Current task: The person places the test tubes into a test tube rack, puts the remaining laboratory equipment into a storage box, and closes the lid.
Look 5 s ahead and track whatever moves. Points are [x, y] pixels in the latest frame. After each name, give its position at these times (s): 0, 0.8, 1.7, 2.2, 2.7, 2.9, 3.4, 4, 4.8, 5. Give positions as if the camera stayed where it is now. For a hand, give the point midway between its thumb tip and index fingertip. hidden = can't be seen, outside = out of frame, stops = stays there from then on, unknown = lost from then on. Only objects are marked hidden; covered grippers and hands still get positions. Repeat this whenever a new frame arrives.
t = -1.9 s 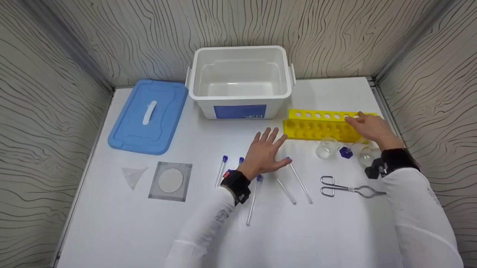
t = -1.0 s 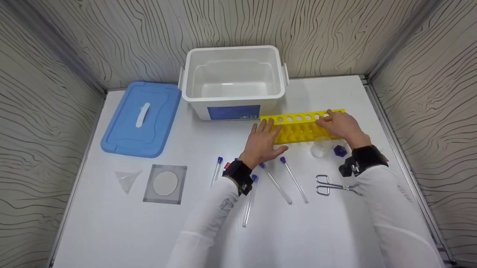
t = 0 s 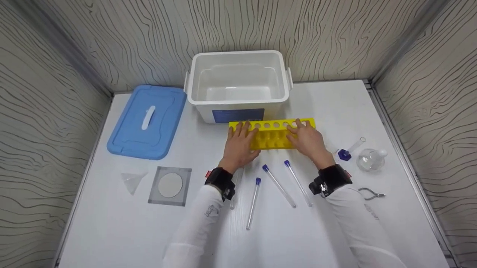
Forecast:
yellow test tube rack: [271, 135] [253, 138] [244, 141] [239, 142] stops
left hand: [265, 145] [245, 148] [229, 141] [223, 143] [224, 144] [223, 145] [225, 166] [230, 170] stops
right hand: [293, 137] [274, 141] [278, 138] [273, 139] stops

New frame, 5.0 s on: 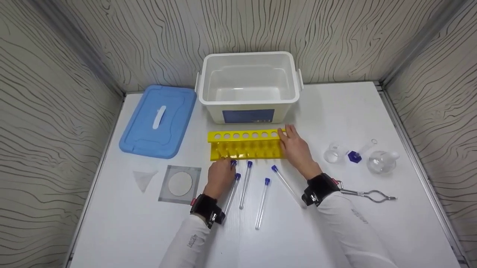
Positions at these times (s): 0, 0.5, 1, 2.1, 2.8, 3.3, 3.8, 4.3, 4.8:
clear test tube with blue cap: [227, 182] [226, 176] [223, 158] [217, 124] [216, 131] [217, 137] stops
left hand: [238, 171] [237, 164] [237, 146] [226, 115] [224, 124] [224, 131] [224, 134] [223, 135] [221, 141]

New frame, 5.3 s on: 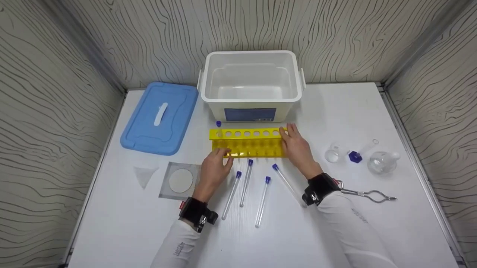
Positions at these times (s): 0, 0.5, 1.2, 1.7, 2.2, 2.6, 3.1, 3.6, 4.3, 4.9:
clear test tube with blue cap: [231, 195] [231, 195] [231, 195] [230, 194] [227, 182] [226, 168] [226, 145] [226, 129] [228, 129] [230, 134]
left hand: [237, 161] [244, 175] [244, 182] [242, 181] [239, 167] [237, 153] [233, 130] [233, 117] [236, 118] [238, 126]

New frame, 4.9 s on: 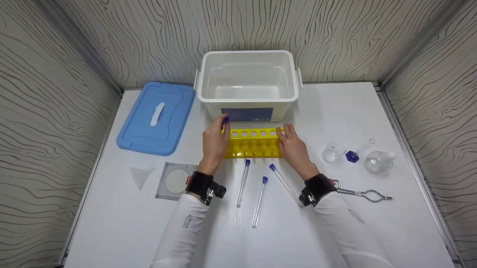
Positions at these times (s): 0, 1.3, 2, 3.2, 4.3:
left hand: [235, 126] [225, 132] [211, 148] [224, 160] [224, 161]
right hand: [283, 141] [283, 141] [283, 141] [283, 141] [303, 153]

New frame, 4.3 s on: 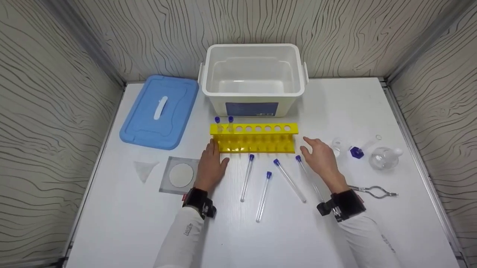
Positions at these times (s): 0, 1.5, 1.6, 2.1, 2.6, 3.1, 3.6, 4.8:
clear test tube with blue cap: [310, 179] [311, 178] [311, 175] [311, 156] [297, 136] [280, 124] [262, 116] [240, 128]
right hand: [308, 149] [308, 168] [309, 165] [311, 145] [304, 128] [286, 119] [270, 111] [246, 123]

